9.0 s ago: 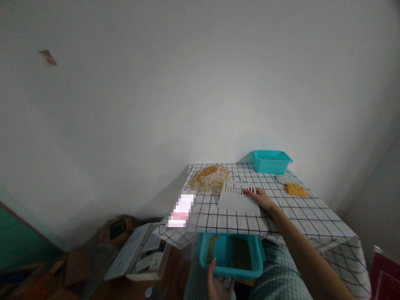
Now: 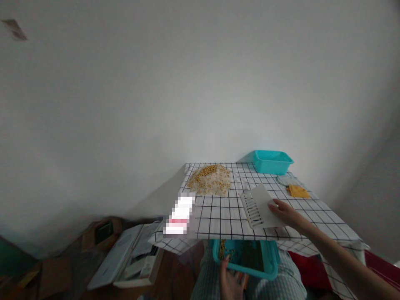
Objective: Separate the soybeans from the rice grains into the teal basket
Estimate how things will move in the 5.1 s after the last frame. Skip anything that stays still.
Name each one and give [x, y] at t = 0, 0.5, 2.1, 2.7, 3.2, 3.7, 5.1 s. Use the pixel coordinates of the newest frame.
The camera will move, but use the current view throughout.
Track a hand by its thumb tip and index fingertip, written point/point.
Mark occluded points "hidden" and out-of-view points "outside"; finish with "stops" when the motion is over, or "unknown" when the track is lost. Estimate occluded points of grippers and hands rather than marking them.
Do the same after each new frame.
white slotted plastic scraper: [261, 208] [267, 209] [257, 199] [261, 204] [251, 193] [236, 187] [232, 183]
teal basket containing beans: [246, 257] [243, 257] hidden [222, 259] [224, 259] [230, 261] hidden
right hand: [267, 204]/[265, 204] [278, 205]/[274, 203] [263, 197]/[261, 192] [267, 204]/[272, 199] [258, 193]/[256, 189] [241, 188]/[241, 185] [237, 184]/[238, 181]

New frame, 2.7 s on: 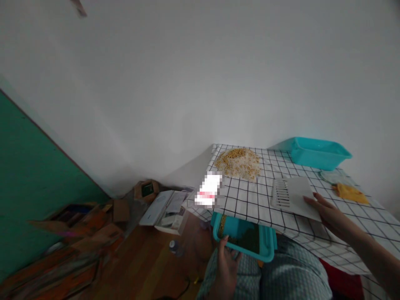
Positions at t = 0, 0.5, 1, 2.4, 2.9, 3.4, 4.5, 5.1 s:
white slotted plastic scraper: [295, 197] [284, 183] [266, 173] [263, 169] [262, 169] [263, 169] [283, 219] [268, 229]
teal basket containing beans: [244, 236] [245, 236] [250, 239] hidden hidden hidden [254, 247] [258, 248]
right hand: [304, 198]/[310, 194] [294, 184]/[292, 180] [272, 175]/[273, 172] [268, 170]/[269, 168] [268, 170]/[269, 168] [270, 171]/[270, 169] [296, 214]/[290, 203] [306, 240]/[278, 226]

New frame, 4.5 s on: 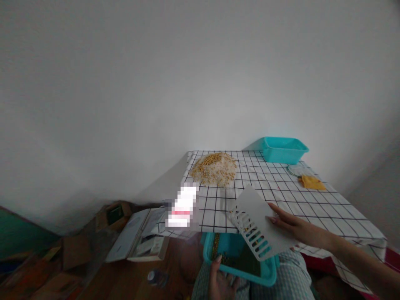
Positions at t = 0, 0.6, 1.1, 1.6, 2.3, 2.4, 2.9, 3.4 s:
white slotted plastic scraper: [261, 223] [246, 241] [254, 226] [262, 170] [270, 193] [267, 191] [254, 216] [224, 192]
teal basket containing beans: [239, 258] [243, 259] [243, 259] [242, 257] [242, 251] [241, 250] [238, 251] [218, 253]
left hand: [218, 257]/[221, 253] [221, 257]/[222, 252] [219, 257]/[224, 254] [221, 256]/[223, 255] [221, 247]/[224, 243] [221, 244]/[224, 240] [217, 244]/[221, 239] [201, 251]/[202, 246]
right hand: [272, 217]/[266, 204] [283, 244]/[256, 236] [281, 236]/[263, 218] [269, 169]/[266, 165] [279, 187]/[276, 181] [275, 185]/[272, 179] [261, 206]/[249, 197] [237, 191]/[227, 182]

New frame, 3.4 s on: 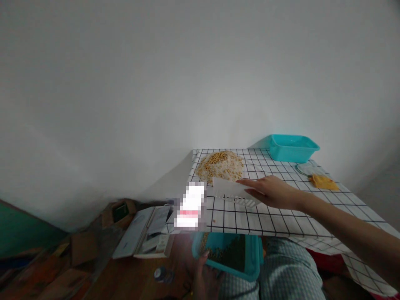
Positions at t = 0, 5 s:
white slotted plastic scraper: [234, 192] [247, 164]
right hand: [249, 191]/[237, 182] [253, 163]/[251, 160]

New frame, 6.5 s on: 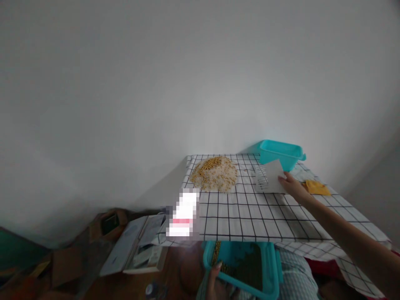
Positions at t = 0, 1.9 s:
white slotted plastic scraper: [269, 178] [242, 172]
right hand: [277, 177]/[275, 172] [247, 172]/[246, 169]

